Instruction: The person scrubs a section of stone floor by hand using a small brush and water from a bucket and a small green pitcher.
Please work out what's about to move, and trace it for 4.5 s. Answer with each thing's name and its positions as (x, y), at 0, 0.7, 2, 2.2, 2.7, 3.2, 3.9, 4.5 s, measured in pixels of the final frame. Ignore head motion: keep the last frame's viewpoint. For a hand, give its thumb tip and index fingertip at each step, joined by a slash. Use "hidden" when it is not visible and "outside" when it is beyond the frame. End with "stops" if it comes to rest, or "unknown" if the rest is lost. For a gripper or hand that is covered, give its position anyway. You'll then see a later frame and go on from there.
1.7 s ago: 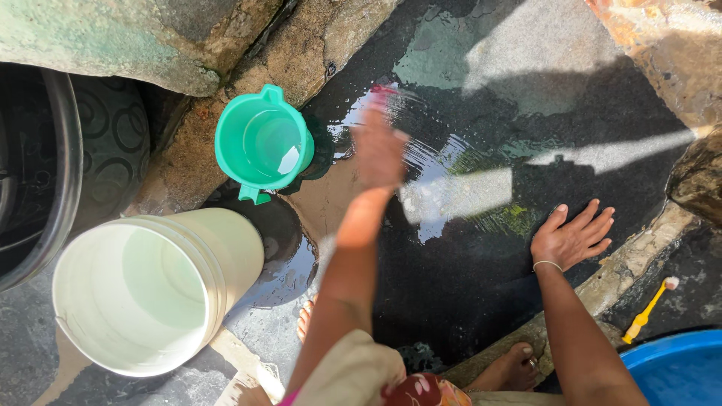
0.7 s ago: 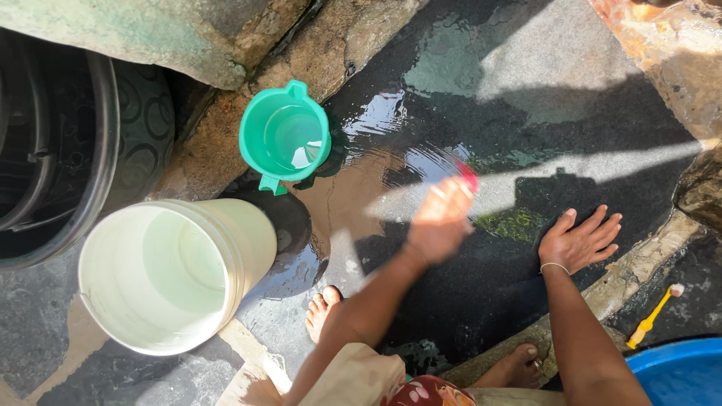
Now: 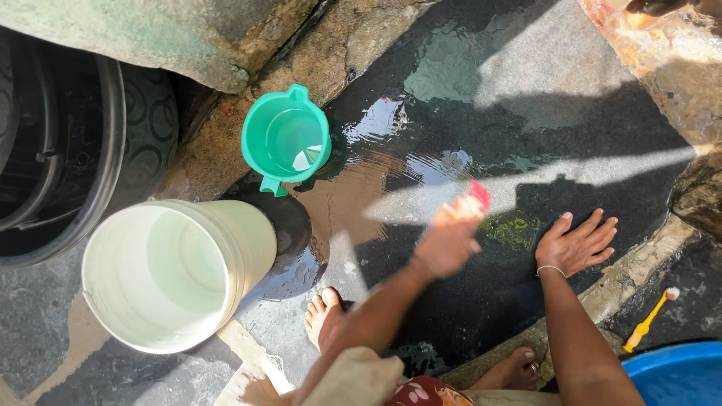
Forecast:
pink scrubber: (478, 196) (524, 180) (461, 120) (444, 128) (602, 135) (579, 71) (359, 106) (637, 200)
left hand: (471, 243)/(472, 207) (506, 218)/(511, 189) (470, 149)/(450, 120) (444, 187)/(408, 151) (452, 228)/(412, 161) (451, 229)/(410, 162) (439, 220)/(429, 169) (454, 230)/(413, 161)
right hand: (569, 215)/(603, 211) (570, 218)/(601, 215) (508, 181)/(527, 166) (438, 177)/(448, 146) (527, 135)/(574, 126) (523, 122)/(550, 104) (354, 150)/(358, 108) (574, 174)/(624, 182)

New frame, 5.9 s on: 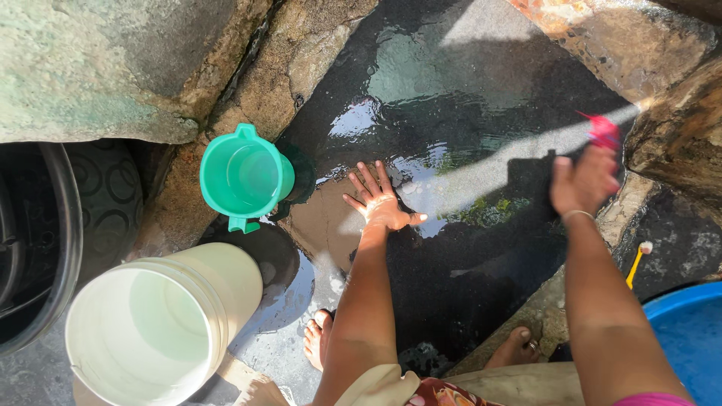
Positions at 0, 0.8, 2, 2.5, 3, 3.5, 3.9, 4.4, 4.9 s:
pink scrubber: (604, 135) (604, 165) (401, 278) (615, 195) (413, 265) (520, 242) (451, 293) (469, 214) (552, 165)
left hand: (427, 220)/(374, 163) (427, 219)/(373, 164) (420, 193)/(374, 169) (423, 197)/(377, 171) (423, 195)/(378, 169) (426, 195)/(379, 169) (425, 195)/(379, 169) stops
right hand: (550, 156)/(587, 143) (551, 178)/(592, 169) (390, 328)/(398, 279) (549, 213)/(595, 197) (407, 310)/(407, 268) (483, 285)/(510, 253) (455, 339)/(444, 300) (434, 265)/(462, 228) (510, 197)/(536, 170)

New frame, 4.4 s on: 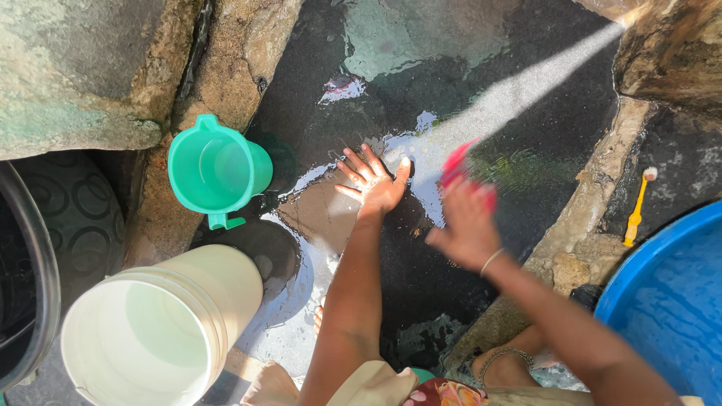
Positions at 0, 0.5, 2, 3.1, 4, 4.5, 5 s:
pink scrubber: (463, 175) (541, 105) (494, 160) (576, 99) (484, 164) (580, 131) (567, 100)
left hand: (409, 162)/(361, 147) (408, 160)/(360, 146) (423, 182)/(360, 149) (428, 197)/(359, 149) stops
right hand: (435, 236)/(457, 192) (502, 149)/(526, 115) (484, 212)/(493, 174) (510, 106)/(559, 95) (449, 204)/(484, 173) (508, 156)/(555, 133) (522, 132)/(561, 103)

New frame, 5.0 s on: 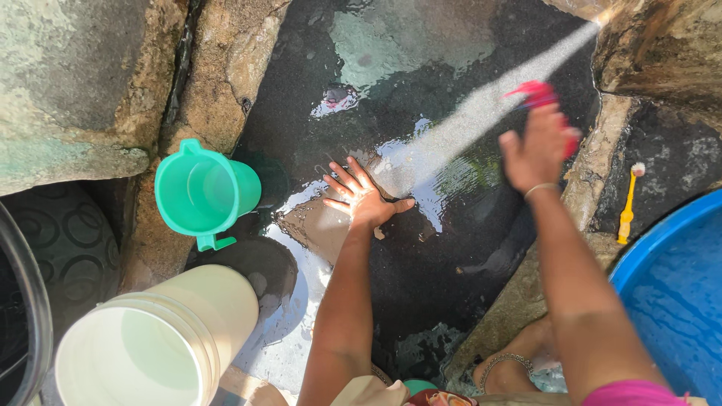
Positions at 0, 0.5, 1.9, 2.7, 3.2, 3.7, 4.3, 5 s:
pink scrubber: (546, 104) (417, 171) (364, 269) (426, 282) (474, 175) (490, 106) (318, 256) (400, 249)
green plastic pitcher: (205, 193) (205, 193) (208, 187) (391, 329) (397, 283) (299, 190) (286, 184) (286, 184)
left hand: (415, 205)/(345, 160) (388, 170)/(346, 159) (260, 201)/(246, 202) (396, 383)/(397, 372) (400, 340)/(399, 333) (319, 237)/(322, 235) (423, 185)/(395, 158) (402, 188)/(364, 166)
right hand: (504, 137)/(540, 107) (412, 211)/(415, 176) (372, 309)/(359, 267) (426, 310)/(407, 286) (434, 212)/(450, 189) (459, 147)/(478, 128) (358, 277)/(353, 241) (389, 296)/(386, 253)

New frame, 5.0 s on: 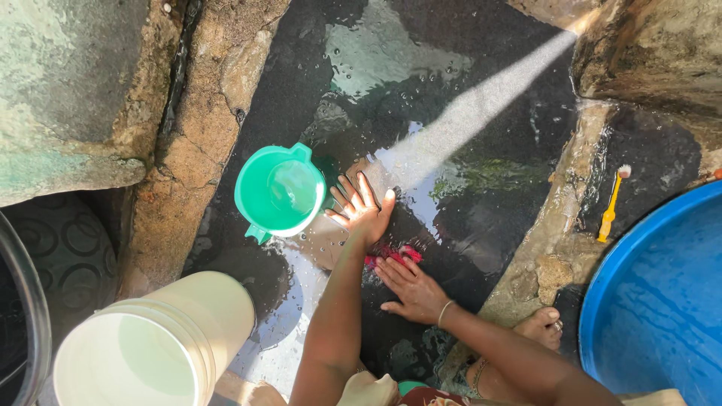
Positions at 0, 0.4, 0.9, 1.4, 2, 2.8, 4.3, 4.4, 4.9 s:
pink scrubber: (394, 255) (570, 146) (456, 190) (579, 153) (384, 191) (418, 96) (452, 205) (502, 141) (400, 260)
left hand: (394, 195)/(356, 174) (395, 198)/(356, 176) (391, 195)/(356, 176) (393, 196)/(356, 176) (393, 195)/(357, 176) (412, 233)/(356, 180) (399, 200)/(357, 178) (402, 202)/(357, 178) (394, 196)/(358, 177)
right hand: (384, 302)/(380, 259) (509, 165)/(547, 141) (442, 233)/(454, 197) (529, 171)/(572, 155) (396, 233)/(406, 200) (416, 144)/(428, 119) (450, 251)/(448, 212) (481, 185)/(497, 146) (401, 297)/(392, 252)

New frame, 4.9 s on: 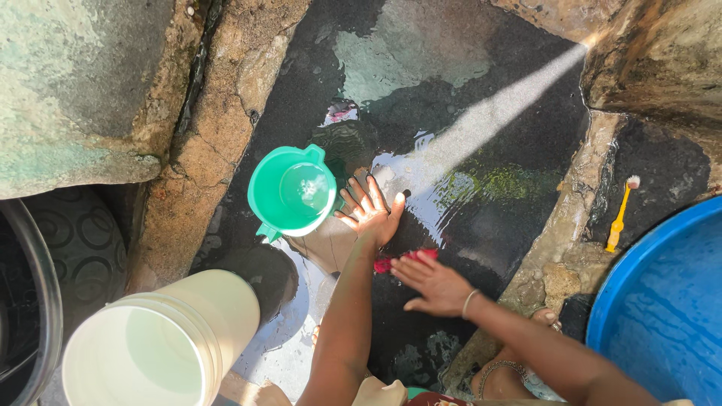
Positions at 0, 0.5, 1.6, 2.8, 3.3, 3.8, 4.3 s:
pink scrubber: (406, 259) (458, 146) (436, 141) (536, 64) (465, 140) (404, 256) (564, 121)
left hand: (402, 196)/(367, 177) (403, 198)/(367, 178) (418, 239)/(366, 180) (419, 238)/(365, 179) (418, 237)/(365, 179) (404, 196)/(367, 176) (404, 198)/(368, 178)
right hand: (406, 295)/(399, 251) (425, 198)/(449, 161) (432, 187)/(439, 153) (484, 88)/(516, 80) (465, 183)/(475, 154) (387, 296)/(388, 251) (498, 146)/(538, 120)

